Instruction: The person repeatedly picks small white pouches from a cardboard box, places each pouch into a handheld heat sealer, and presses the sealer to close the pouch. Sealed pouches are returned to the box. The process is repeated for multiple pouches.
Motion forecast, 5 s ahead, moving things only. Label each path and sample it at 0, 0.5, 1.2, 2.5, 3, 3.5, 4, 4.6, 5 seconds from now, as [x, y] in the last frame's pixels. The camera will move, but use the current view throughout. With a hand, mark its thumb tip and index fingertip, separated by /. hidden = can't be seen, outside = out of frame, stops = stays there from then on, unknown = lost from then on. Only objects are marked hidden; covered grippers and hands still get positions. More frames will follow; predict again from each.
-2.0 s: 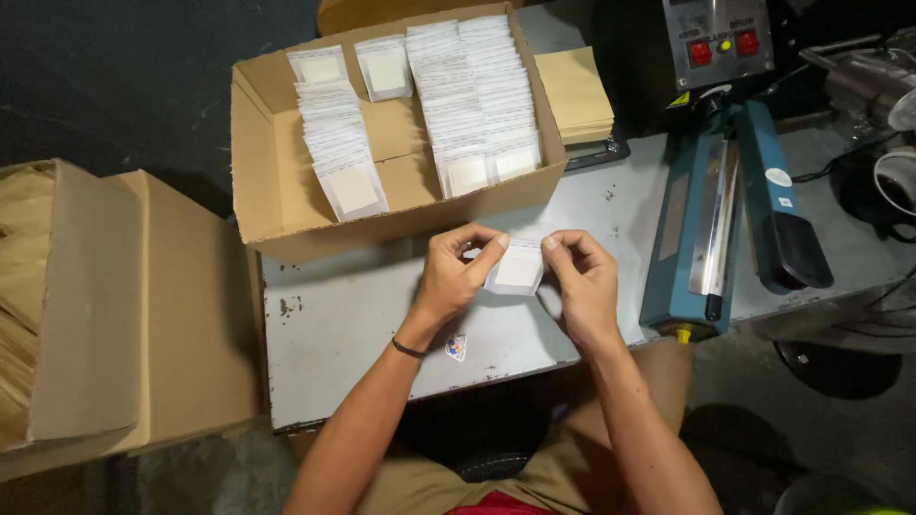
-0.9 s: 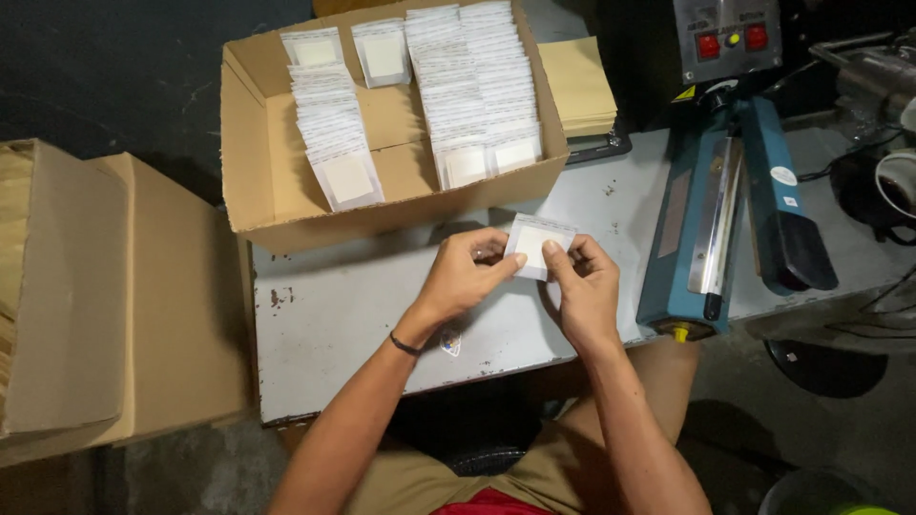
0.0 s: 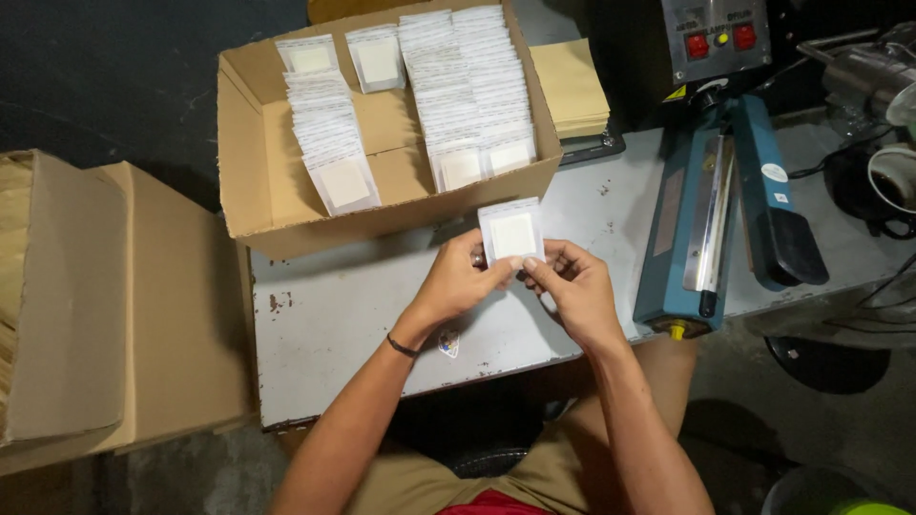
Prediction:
small white pouch: [512, 235] [517, 233] [513, 248] [384, 77] [388, 74] [387, 71] stops
left hand: [518, 260]/[507, 255] [514, 270]/[505, 266] [494, 270]/[485, 265] [345, 61]/[347, 61] [341, 53]/[348, 51] [340, 41]/[338, 43] [333, 33]/[332, 30] [281, 42]/[285, 39] [280, 164]/[271, 161]
right hand: [527, 261]/[530, 250] [536, 257]/[531, 262] [502, 272]/[507, 265] [374, 122]/[372, 109] [376, 133]/[371, 114] [375, 133]/[367, 113] [375, 138]/[365, 112] [342, 90]/[354, 90] [341, 170]/[344, 167]

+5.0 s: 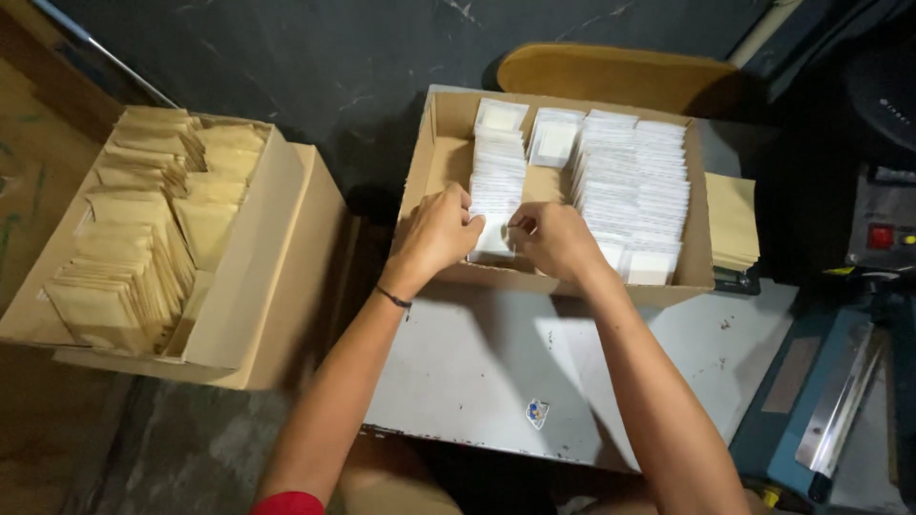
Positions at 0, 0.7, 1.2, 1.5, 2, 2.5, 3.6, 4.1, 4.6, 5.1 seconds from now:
small white pouch: [492, 235] [492, 237] [494, 238] [520, 224] [593, 286] [630, 335] [765, 372] [790, 380] [796, 385] [797, 386]
left hand: [479, 219]/[465, 209] [475, 232]/[463, 223] [483, 230]/[483, 223] [518, 215]/[516, 215] [622, 313]/[603, 298] [663, 358]/[653, 346] [816, 390]/[803, 383] [845, 398]/[832, 390] [855, 407]/[840, 399] [856, 408]/[840, 400]
right hand: [515, 234]/[514, 230] [510, 247]/[520, 224] [518, 247]/[527, 214] [535, 226]/[537, 220] [648, 295]/[642, 306] [706, 355]/[689, 358] [826, 481]/[851, 480] [799, 477]/[890, 494] [807, 476]/[900, 494] [804, 476]/[897, 491]

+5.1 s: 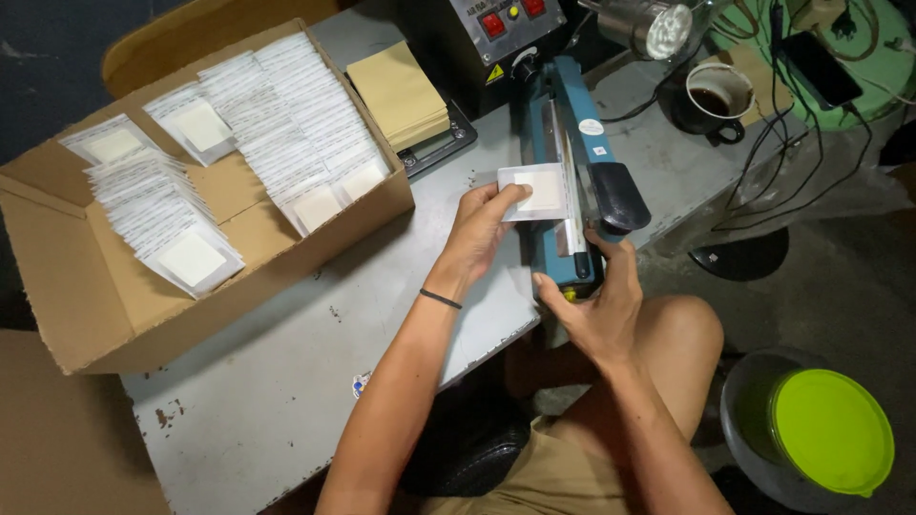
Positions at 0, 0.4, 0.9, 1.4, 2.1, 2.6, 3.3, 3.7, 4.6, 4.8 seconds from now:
left hand: [534, 188]/[534, 187] [534, 189]/[533, 186] [534, 188]/[533, 186] [533, 189]/[533, 187] [532, 191]/[531, 188] [532, 190]/[531, 186] [509, 170]/[525, 179] [503, 169]/[525, 178] [528, 187]/[529, 185] [529, 186]/[530, 186]
right hand: [537, 274]/[590, 233] [536, 275]/[592, 235] [536, 275]/[592, 234] [592, 260]/[651, 202] [557, 276]/[590, 236] [552, 280]/[588, 244] [538, 279]/[586, 249] [539, 276]/[587, 249] [598, 261]/[608, 218] [642, 228]/[616, 194]

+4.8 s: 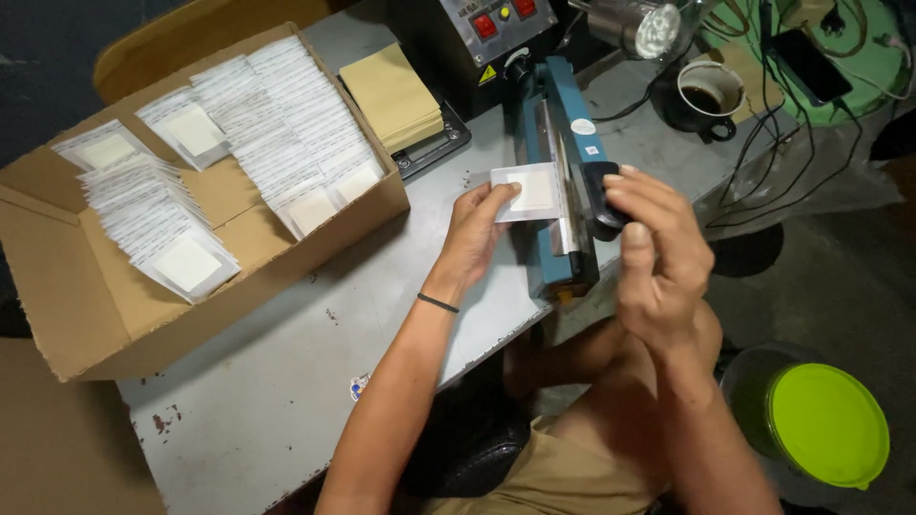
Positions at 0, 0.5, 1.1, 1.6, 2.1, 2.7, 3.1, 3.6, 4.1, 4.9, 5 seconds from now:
small white pouch: [527, 192] [526, 190] [497, 207] [420, 268] [412, 272] [403, 251] [444, 251] [436, 243] [437, 247] [478, 208] [494, 196]
left hand: [523, 184]/[524, 184] [518, 185]/[521, 184] [486, 200]/[491, 192] [422, 249]/[420, 233] [403, 241]/[403, 239] [381, 228]/[393, 231] [432, 252]/[437, 253] [425, 245]/[425, 246] [423, 248]/[425, 250] [463, 190]/[470, 197] [481, 179]/[488, 188]
right hand: [634, 223]/[608, 191] [631, 214]/[607, 192] [529, 264]/[548, 230] [433, 235]/[430, 231] [432, 243]/[425, 251] [438, 259]/[450, 261] [441, 262]/[454, 256] [448, 230]/[445, 250] [469, 238]/[459, 251] [529, 265]/[562, 263] [536, 269]/[592, 238]

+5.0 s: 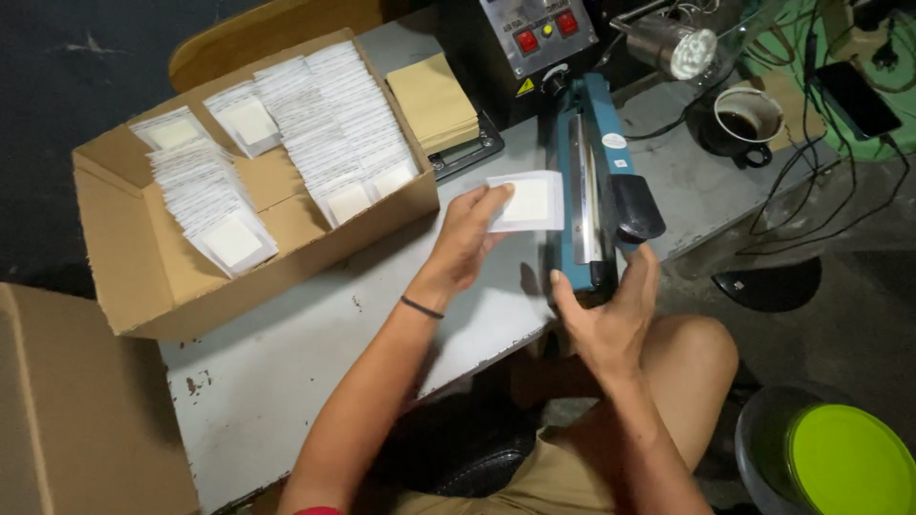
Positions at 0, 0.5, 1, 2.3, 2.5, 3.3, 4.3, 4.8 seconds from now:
small white pouch: [525, 200] [552, 191] [555, 190] stops
left hand: [514, 183]/[520, 193] [551, 173]/[545, 187] [552, 173]/[544, 190] [546, 180]/[536, 194] [550, 179]/[543, 193] [550, 179]/[540, 193] [551, 177]/[541, 192] [542, 170]/[550, 180]
right hand: [559, 274]/[617, 247] [552, 274]/[618, 237] [554, 275]/[618, 239] [597, 261]/[642, 208] [584, 271]/[617, 226] [569, 282]/[600, 252] [564, 284]/[598, 262] [562, 279]/[602, 261]

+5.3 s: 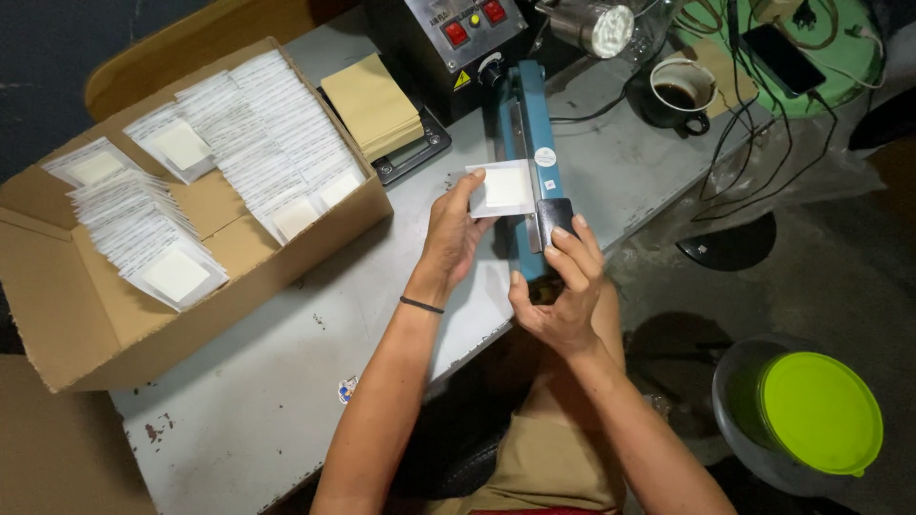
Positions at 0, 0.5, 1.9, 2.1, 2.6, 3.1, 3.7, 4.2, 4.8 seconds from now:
small white pouch: [502, 187] [500, 187] [325, 312] [312, 312] [270, 311] [124, 259] [139, 170] [141, 142] [141, 142]
blue heat sealer with black handle: [535, 176] [538, 173] [549, 162] stops
left hand: [485, 169]/[496, 178] [486, 178]/[485, 189] [309, 280]/[312, 281] [290, 288]/[295, 290] [242, 308]/[245, 306] [77, 278]/[72, 275] [104, 172]/[106, 170] [108, 151]/[115, 152] [105, 146]/[107, 146]
right hand: [512, 271]/[548, 251] [528, 248]/[558, 217] [331, 283]/[332, 283] [331, 278]/[329, 282] [286, 308]/[291, 302] [164, 246]/[144, 235] [162, 149]/[158, 140] [163, 123]/[165, 118] [172, 200]/[172, 180]

